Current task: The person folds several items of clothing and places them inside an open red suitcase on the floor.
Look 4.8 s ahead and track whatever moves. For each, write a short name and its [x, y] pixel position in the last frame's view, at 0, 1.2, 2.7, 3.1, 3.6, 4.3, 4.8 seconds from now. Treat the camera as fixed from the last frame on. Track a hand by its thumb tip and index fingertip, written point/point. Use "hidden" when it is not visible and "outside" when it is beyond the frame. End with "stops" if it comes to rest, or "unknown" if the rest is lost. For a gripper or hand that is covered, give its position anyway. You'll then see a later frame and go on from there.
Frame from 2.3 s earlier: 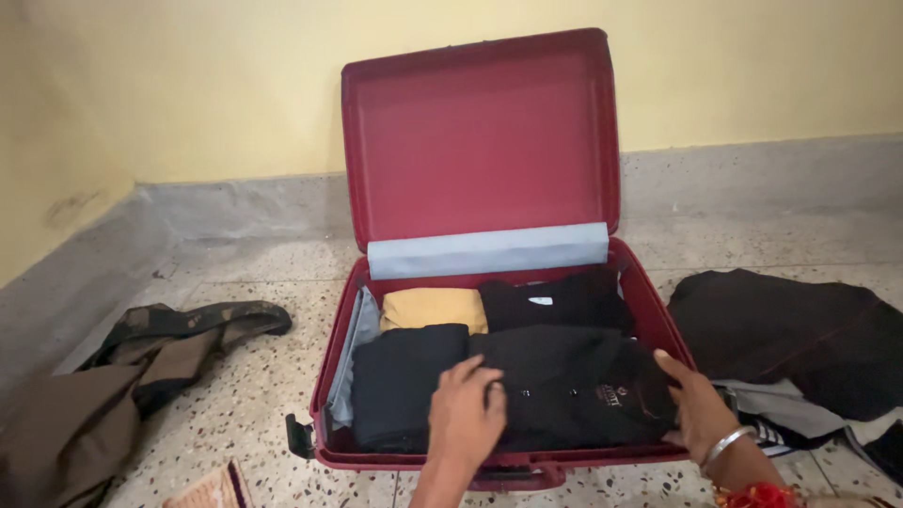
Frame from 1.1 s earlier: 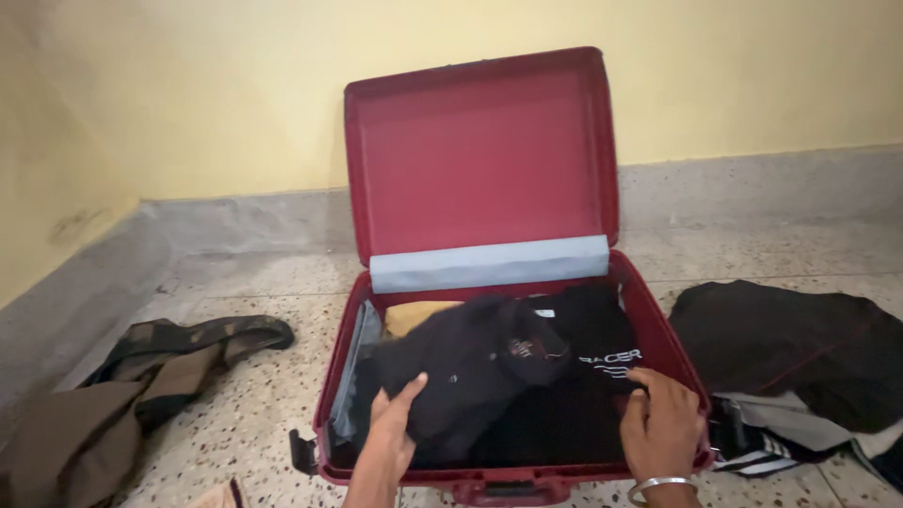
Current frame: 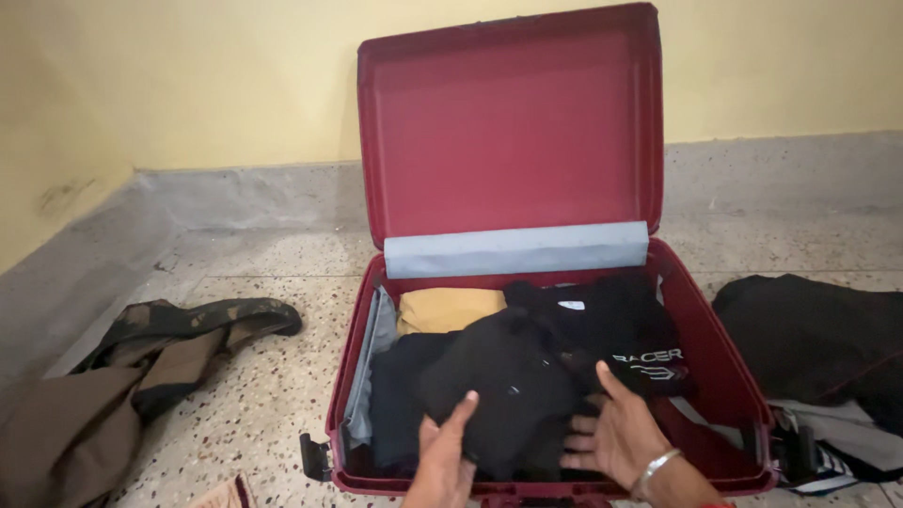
folded black polo shirt: [505, 389] [550, 376] [460, 295] [452, 296] [454, 296] [455, 308] [455, 308]
left hand: [473, 400]/[451, 396] [488, 391]/[486, 371] [453, 312]/[444, 290] [460, 324]/[443, 287] [464, 316]/[448, 291] [478, 431]/[465, 387] [509, 464]/[502, 441]
right hand: [604, 362]/[591, 405] [595, 354]/[580, 362] [503, 301]/[537, 289] [466, 316]/[464, 281] [474, 313]/[474, 296] [595, 437]/[588, 394] [618, 456]/[602, 431]

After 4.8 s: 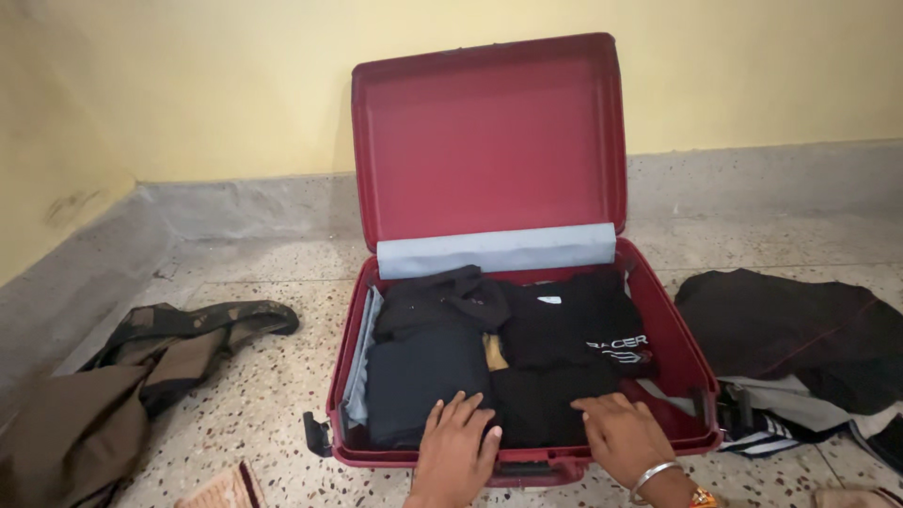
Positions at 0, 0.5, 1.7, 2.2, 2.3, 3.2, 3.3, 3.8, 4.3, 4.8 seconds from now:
dark shorts with red piping: [793, 332] [793, 332] [797, 340] [783, 326] [733, 357] [629, 408] [629, 411] [645, 405] [618, 409] [594, 422]
left hand: [494, 430]/[487, 413] [496, 426]/[492, 414] [499, 423]/[498, 412] [513, 413]/[503, 377] [530, 428]/[503, 369] [513, 426]/[511, 411] [514, 427]/[513, 413] [522, 417]/[529, 422] [464, 378]/[472, 386] [394, 360]/[392, 345]
right hand: [589, 422]/[576, 402] [591, 418]/[579, 402] [735, 368]/[729, 359] [715, 340]/[686, 308] [623, 393]/[600, 374] [725, 352]/[748, 341] [717, 347]/[738, 339] [555, 436]/[541, 416] [551, 436]/[523, 401] [598, 416]/[578, 383]

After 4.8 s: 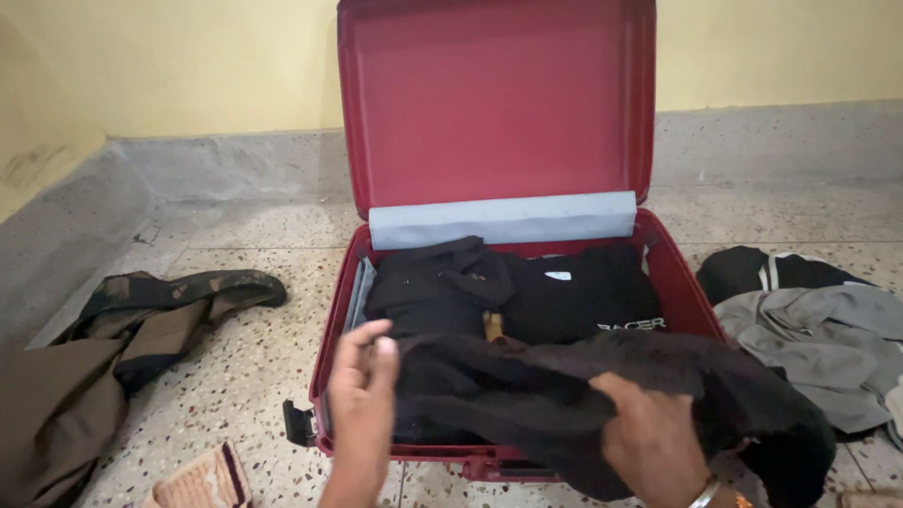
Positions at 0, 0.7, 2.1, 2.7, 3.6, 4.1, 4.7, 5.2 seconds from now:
dark shorts with red piping: [600, 399] [629, 405] [603, 399] [520, 376] [485, 386] [501, 354] [486, 355] [474, 361]
left hand: [389, 345]/[388, 327] [502, 433]/[501, 419] [412, 376]/[398, 368] [404, 331]/[389, 313] [331, 342]/[367, 338] [338, 332]/[319, 311] [504, 424]/[518, 375] [427, 367]/[430, 339]
right hand: [618, 414]/[599, 378] [598, 399]/[588, 376] [612, 375]/[617, 359] [598, 391]/[583, 336] [589, 360]/[593, 344] [720, 295]/[711, 303] [545, 445]/[525, 404] [575, 386]/[580, 370]

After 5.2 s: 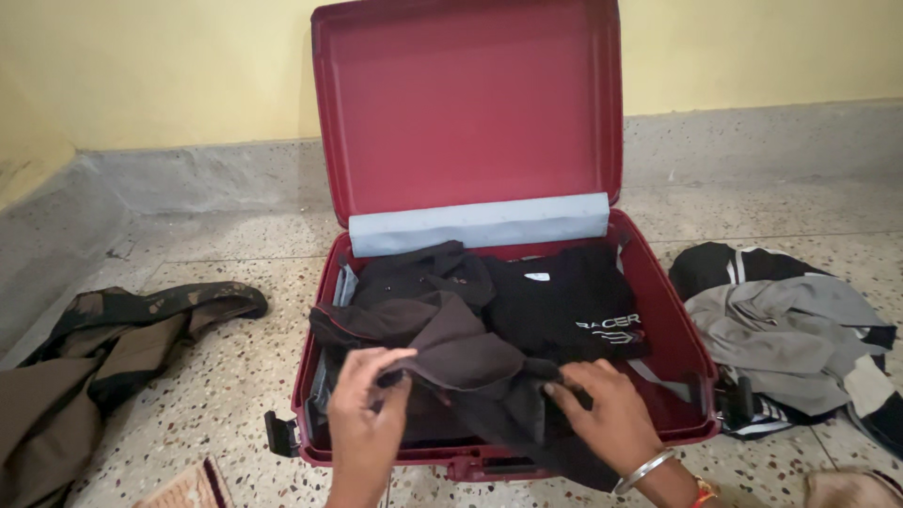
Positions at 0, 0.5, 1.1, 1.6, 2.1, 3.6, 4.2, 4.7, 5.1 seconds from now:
dark shorts with red piping: [454, 370] [473, 379] [452, 373] [442, 372] [425, 369] [455, 365] [408, 375] [431, 389] [466, 388]
left hand: [407, 379]/[409, 350] [390, 361]/[391, 338] [422, 375]/[387, 340] [525, 438]/[516, 419] [486, 409]/[478, 402] [443, 375]/[419, 342] [407, 377]/[410, 365] [517, 452]/[531, 435] [477, 436]/[498, 422]
right hand: [556, 390]/[561, 374] [598, 352]/[591, 340] [563, 463]/[550, 404] [568, 394]/[549, 361] [557, 398]/[546, 357] [591, 366]/[571, 339] [532, 425]/[521, 379] [517, 460]/[515, 420] [576, 382]/[576, 369]

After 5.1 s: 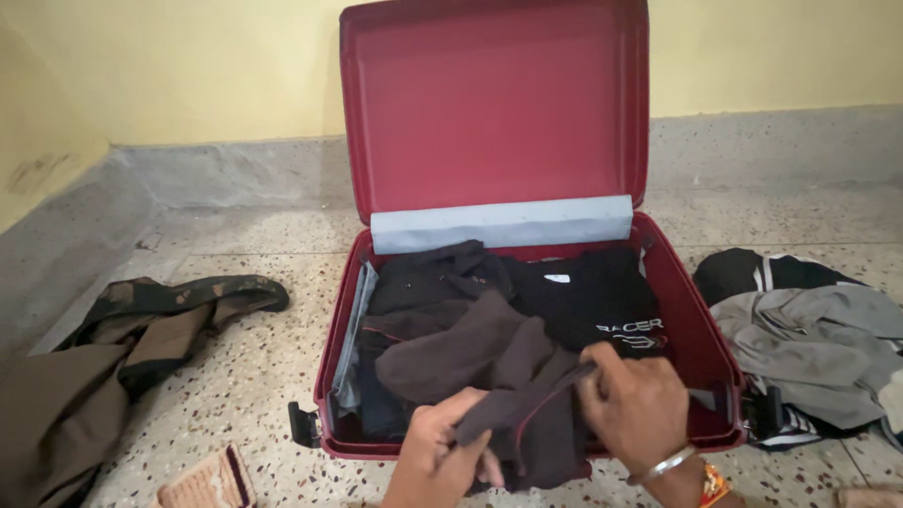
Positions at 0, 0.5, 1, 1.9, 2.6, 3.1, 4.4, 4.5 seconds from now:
dark shorts with red piping: [477, 378] [403, 390] [436, 392] [471, 340] [468, 363] [487, 354] [451, 368] [450, 368]
left hand: [488, 426]/[508, 412] [286, 353]/[320, 356] [355, 357]/[384, 340] [259, 332]/[273, 306] [288, 342]/[308, 336] [415, 375]/[382, 335] [514, 429]/[511, 395] [519, 432]/[512, 395]
right hand: [587, 375]/[586, 362] [600, 364]/[595, 357] [508, 420]/[499, 386] [655, 311]/[658, 291] [624, 401]/[615, 360] [622, 400]/[623, 346] [553, 451]/[552, 413] [552, 455]/[549, 418]

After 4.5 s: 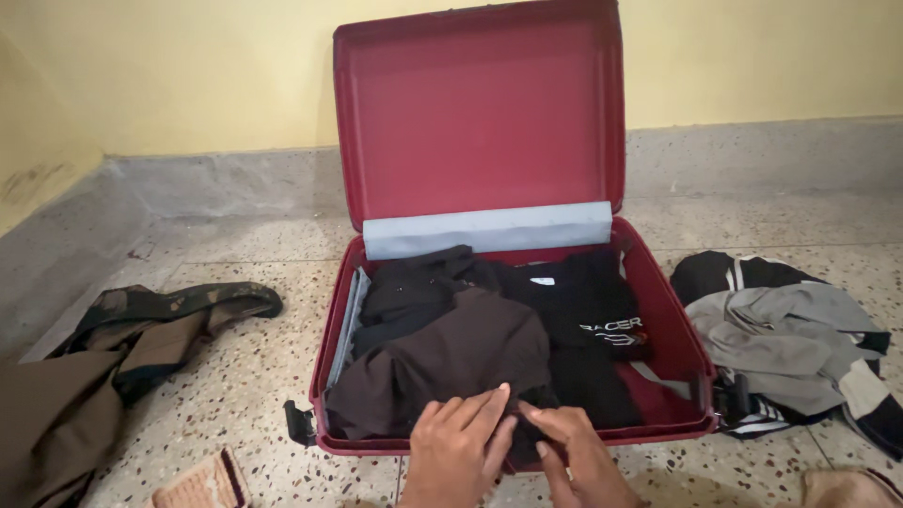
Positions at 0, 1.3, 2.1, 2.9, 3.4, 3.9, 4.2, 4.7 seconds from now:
dark shorts with red piping: [444, 364] [513, 341] [506, 317] [576, 209] [551, 203] [544, 294] [527, 314] [534, 100]
left hand: [509, 422]/[502, 387] [428, 179]/[418, 165] [318, 113]/[318, 109] [349, 100]/[373, 83] outside [344, 176]/[328, 141] [366, 215]/[364, 192] outside
right hand: [540, 447]/[538, 411] [643, 329]/[652, 312] [689, 291]/[679, 309] outside outside [739, 178]/[762, 180] [672, 217]/[705, 218] outside

